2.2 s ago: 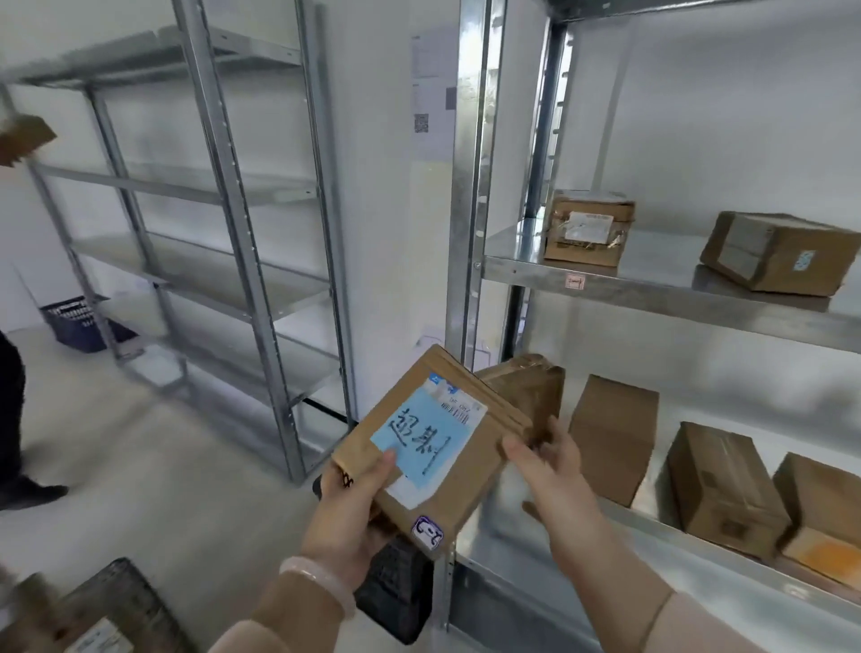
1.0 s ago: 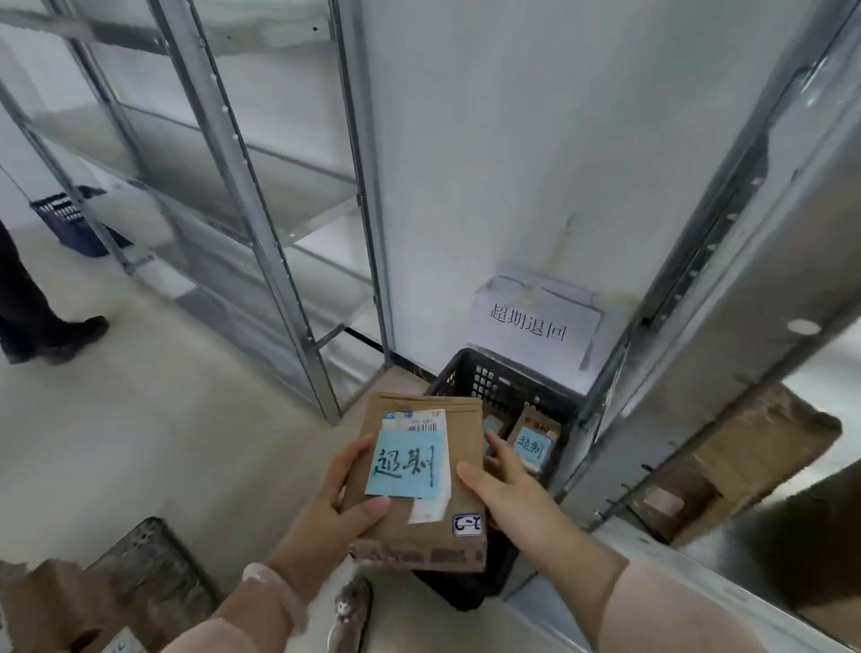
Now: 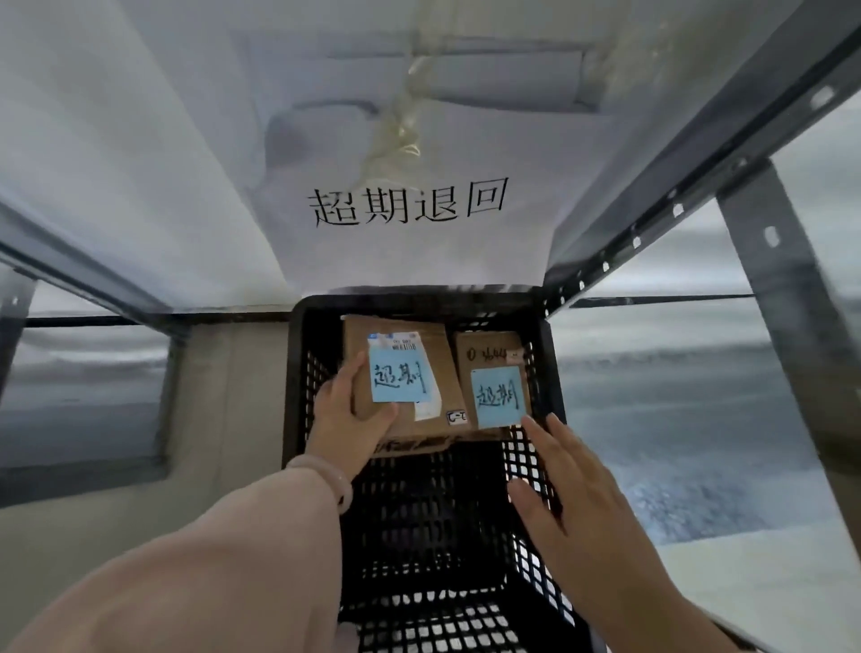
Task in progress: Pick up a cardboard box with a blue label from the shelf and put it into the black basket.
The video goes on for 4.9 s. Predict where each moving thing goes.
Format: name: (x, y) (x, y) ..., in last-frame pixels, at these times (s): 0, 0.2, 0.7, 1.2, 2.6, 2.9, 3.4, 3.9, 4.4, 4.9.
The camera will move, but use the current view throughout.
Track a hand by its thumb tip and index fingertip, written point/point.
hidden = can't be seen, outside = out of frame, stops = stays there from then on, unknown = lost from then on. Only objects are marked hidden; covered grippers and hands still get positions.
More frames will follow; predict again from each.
small cardboard box with blue label: (404, 381) (409, 386) (405, 408) (405, 408) hidden hidden hidden hidden hidden hidden
left hand: (395, 406)/(368, 354) (405, 418)/(382, 364) (456, 458)/(441, 382) unknown
right hand: (518, 480)/(527, 407) (504, 476)/(519, 408) (525, 544)/(565, 432) unknown

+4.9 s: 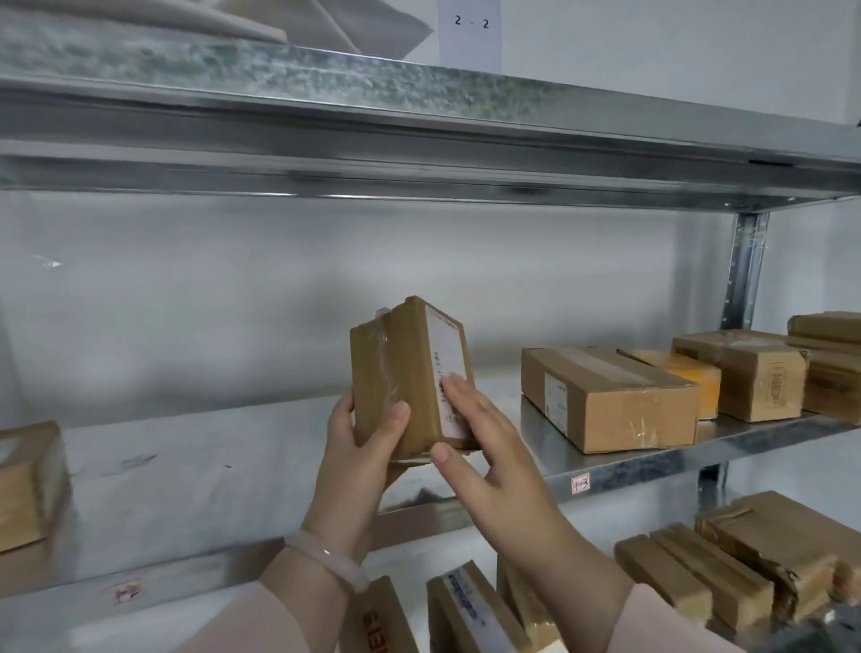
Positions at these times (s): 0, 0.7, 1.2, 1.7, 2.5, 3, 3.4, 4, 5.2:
cardboard box with handwritten numbers: (410, 380) (380, 404) (368, 433) (359, 431) (359, 431) (359, 431) (359, 431) (359, 431) hidden
large cardboard box with blue label and red sticker: (608, 397) (608, 397) (608, 397) (608, 397) (629, 359) (653, 316) (613, 325) (597, 354) hidden
left hand: (409, 406)/(381, 381) (352, 412)/(326, 386) (332, 397)/(346, 416) (596, 389)/(577, 346) (650, 392)/(614, 370) (679, 372)/(628, 354) (625, 374)/(575, 338) (600, 407)/(537, 372) unknown
right hand: (434, 443)/(447, 376) (387, 433)/(404, 375) (441, 435)/(445, 390) (640, 381)/(640, 343) (706, 371)/(698, 352) (698, 386)/(704, 324) (686, 393)/(670, 332) (684, 403)/(669, 343) unknown

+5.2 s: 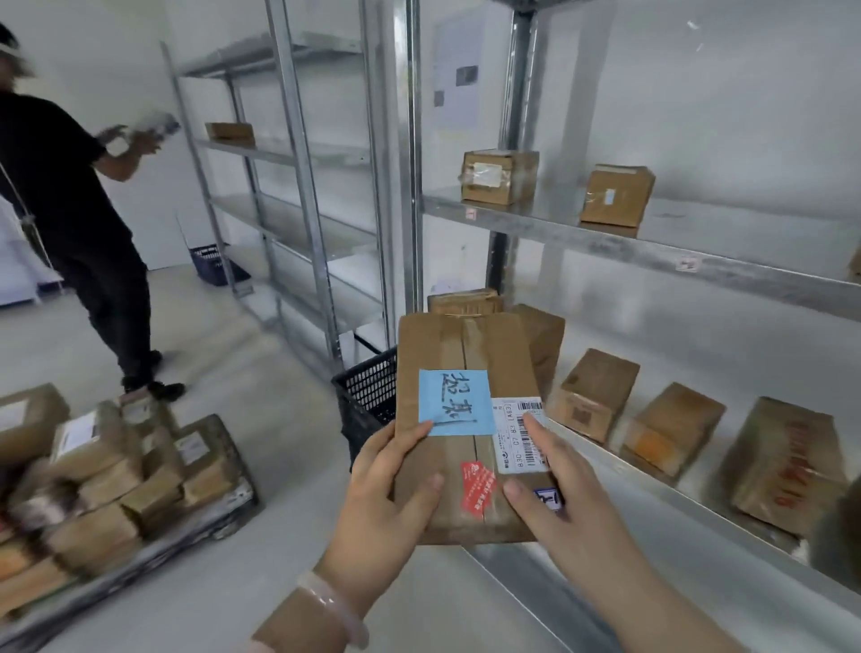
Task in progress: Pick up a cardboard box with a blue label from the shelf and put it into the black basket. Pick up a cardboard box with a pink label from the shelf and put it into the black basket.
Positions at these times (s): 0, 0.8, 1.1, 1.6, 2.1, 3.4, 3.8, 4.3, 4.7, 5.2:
large cardboard box with blue label and red sticker: (471, 424) (338, 346) (329, 329) (348, 333) (371, 357) (375, 354) (375, 354) hidden hidden hidden
left hand: (443, 475)/(438, 425) (311, 365)/(315, 346) (308, 346)/(314, 327) (331, 339)/(338, 327) (362, 357)/(369, 354) (379, 367)/(392, 364) (370, 320)/(388, 311) (369, 329)/(396, 308) (395, 364)/(437, 323) (707, 423)/(829, 371)
right hand: (508, 480)/(525, 417) (360, 345)/(367, 324) (348, 326)/(358, 313) (356, 322)/(372, 312) (378, 337)/(393, 333) (377, 358)/(397, 364) (362, 319)/(387, 316) (334, 336)/(374, 319) (327, 381)/(367, 354) (604, 439)/(782, 412)

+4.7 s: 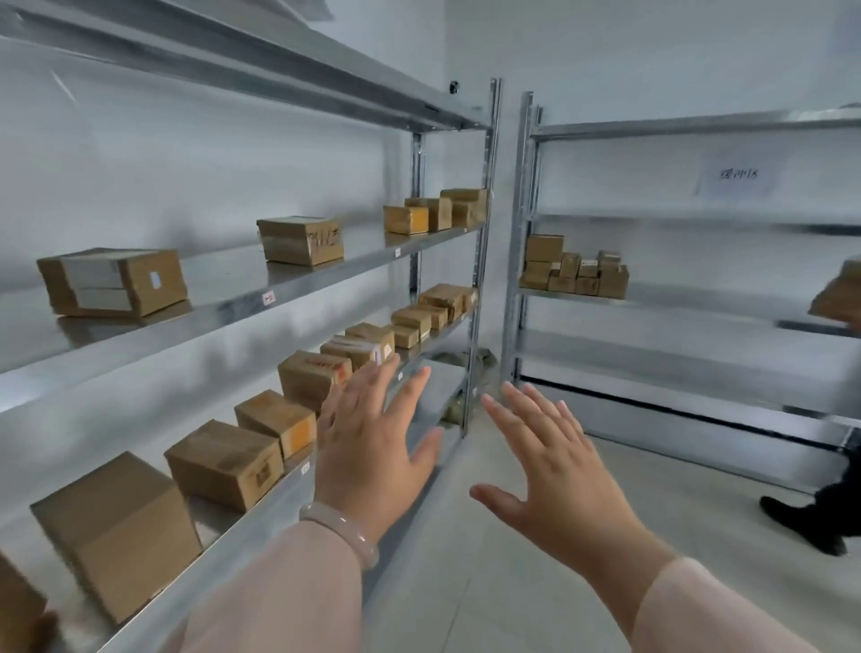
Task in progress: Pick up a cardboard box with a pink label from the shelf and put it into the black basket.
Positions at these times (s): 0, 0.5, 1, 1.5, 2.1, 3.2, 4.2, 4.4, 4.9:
small box with orange tape: (405, 219) (405, 219) (405, 219) (405, 219) (405, 219) (410, 200) (391, 223) (404, 220) (404, 220)
left hand: (433, 429)/(418, 371) (469, 303)/(458, 271) (471, 274)/(464, 245) (477, 238)/(467, 218) (441, 216)/(428, 202) (418, 205)/(400, 199) (382, 209)/(363, 205) (421, 188)/(402, 176) (442, 210)/(437, 197)
right hand: (472, 485)/(486, 391) (486, 325)/(497, 274) (487, 277)/(498, 244) (497, 242)/(501, 216) (459, 225)/(459, 207) (436, 204)/(431, 189) (425, 203)/(419, 186) (446, 187)/(445, 172) (448, 208)/(449, 191)

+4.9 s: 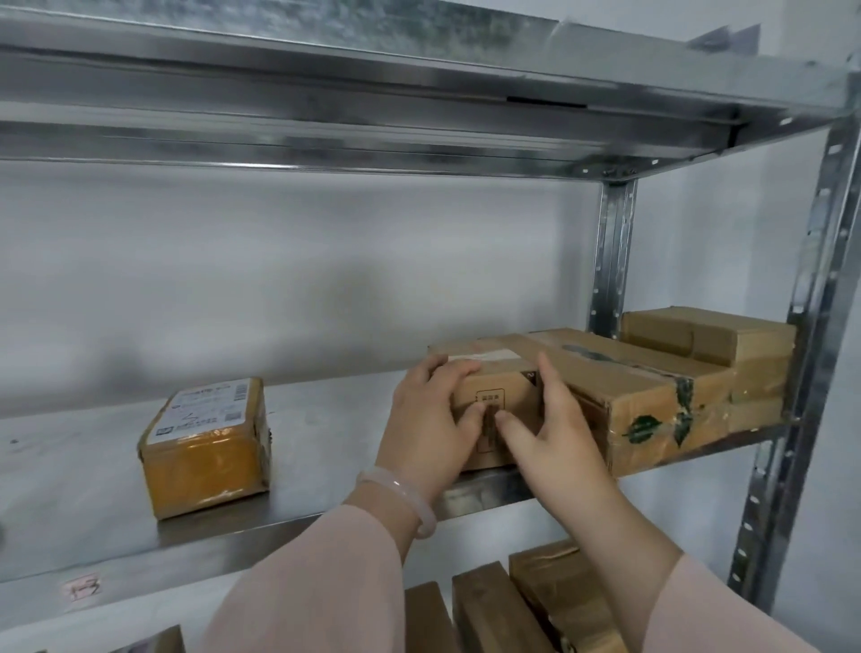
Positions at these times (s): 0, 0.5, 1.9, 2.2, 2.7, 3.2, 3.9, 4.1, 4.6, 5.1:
cardboard box with pink label: (487, 401) (448, 360) (24, 563) hidden hidden hidden hidden hidden hidden outside
left hand: (482, 405)/(481, 361) (462, 367)/(408, 340) outside unknown
right hand: (494, 408)/(537, 344) (468, 450)/(455, 371) outside/(97, 492) unknown

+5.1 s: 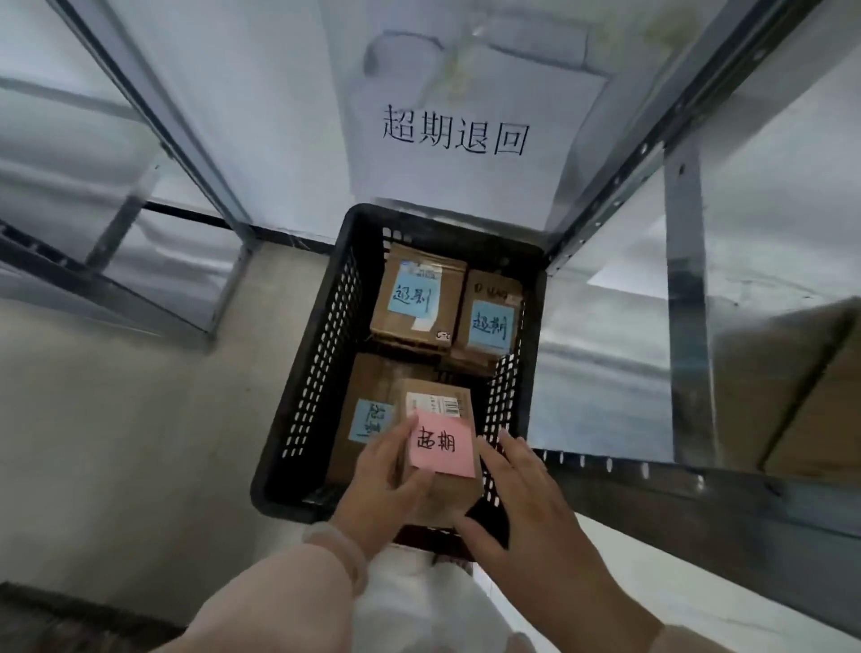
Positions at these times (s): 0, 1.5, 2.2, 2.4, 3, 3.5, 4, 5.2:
cardboard box with pink label: (439, 448) outside hidden hidden hidden hidden hidden hidden
left hand: (433, 468)/(421, 412) outside unknown
right hand: (457, 506)/(481, 422) outside unknown

